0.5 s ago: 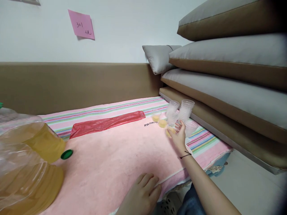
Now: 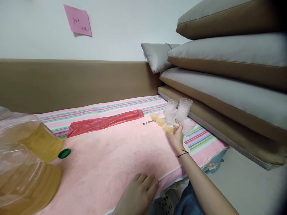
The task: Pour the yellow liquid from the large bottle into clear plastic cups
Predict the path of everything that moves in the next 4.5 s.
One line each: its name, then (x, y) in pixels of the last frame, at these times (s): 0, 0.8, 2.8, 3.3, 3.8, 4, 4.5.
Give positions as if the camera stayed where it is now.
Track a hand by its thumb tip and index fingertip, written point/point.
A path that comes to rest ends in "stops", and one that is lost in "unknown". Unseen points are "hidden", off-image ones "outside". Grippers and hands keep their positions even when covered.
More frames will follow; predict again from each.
left hand: (155, 189)/(161, 184) (154, 192)/(159, 187) (152, 192)/(157, 191) (151, 193)/(155, 191) (148, 190)/(153, 189) (146, 191)/(152, 188) (145, 191)/(153, 187)
right hand: (166, 130)/(177, 121) (167, 130)/(178, 121) (169, 131)/(172, 131) (168, 132)/(171, 132) (199, 124)/(195, 125) (188, 124)/(200, 119) (187, 123)/(204, 117)

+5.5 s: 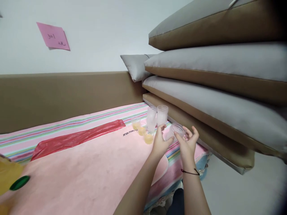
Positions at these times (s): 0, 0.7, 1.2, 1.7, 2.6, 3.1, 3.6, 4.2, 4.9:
clear plastic cup: (177, 131) (174, 131) (175, 131) (176, 131) (188, 128) (191, 129) (142, 144) (101, 186) (102, 191)
left hand: (173, 138)/(166, 125) (180, 135)/(161, 121) (179, 136)/(161, 121) (179, 136)/(161, 120) (176, 138)/(159, 122) (169, 135)/(161, 123) (99, 182)/(98, 171) (64, 208)/(71, 198) outside
right hand: (175, 132)/(191, 126) (172, 131)/(190, 124) (172, 132)/(191, 125) (172, 132)/(192, 125) (184, 130)/(213, 127) (188, 132)/(218, 130) (139, 147)/(155, 128) (90, 201)/(105, 159) (99, 214)/(101, 172)

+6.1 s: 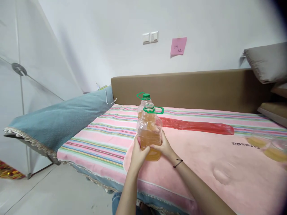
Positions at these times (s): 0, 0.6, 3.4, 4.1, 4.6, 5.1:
large uncapped bottle of yellow liquid: (150, 134) (175, 135) outside outside stops
left hand: (150, 146)/(143, 133) (160, 151)/(157, 132) outside outside outside outside
right hand: (150, 145)/(155, 126) (178, 145)/(179, 127) outside outside outside outside

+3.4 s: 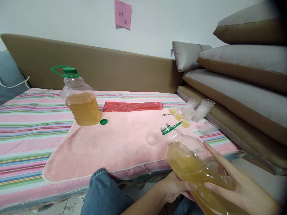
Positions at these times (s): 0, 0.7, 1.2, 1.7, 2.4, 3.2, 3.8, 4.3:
left hand: (199, 193)/(202, 180) (199, 192)/(204, 177) (199, 193)/(206, 177) stops

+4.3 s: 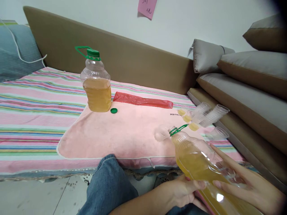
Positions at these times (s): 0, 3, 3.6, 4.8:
large uncapped bottle of yellow liquid: (205, 170) (202, 164) (196, 172) (95, 108)
left hand: (206, 188)/(215, 179) (204, 180)/(207, 171) (200, 198)/(192, 155) (89, 120)/(81, 103)

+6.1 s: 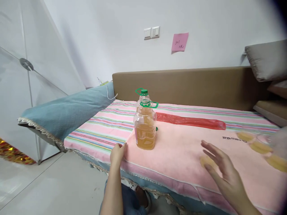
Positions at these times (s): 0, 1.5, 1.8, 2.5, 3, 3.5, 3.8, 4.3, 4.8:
clear plastic cup: (209, 161) (211, 156) (227, 158) outside outside outside outside outside outside
left hand: (126, 143)/(123, 146) (129, 140)/(123, 140) (133, 147)/(128, 154) (228, 195)/(234, 197) (245, 201)/(254, 202) (255, 209)/(269, 213) (250, 211)/(265, 213) (241, 210)/(255, 214) (239, 206)/(251, 212)
right hand: (205, 161)/(207, 144) (212, 160)/(221, 144) (229, 160)/(242, 146) outside outside outside outside outside outside

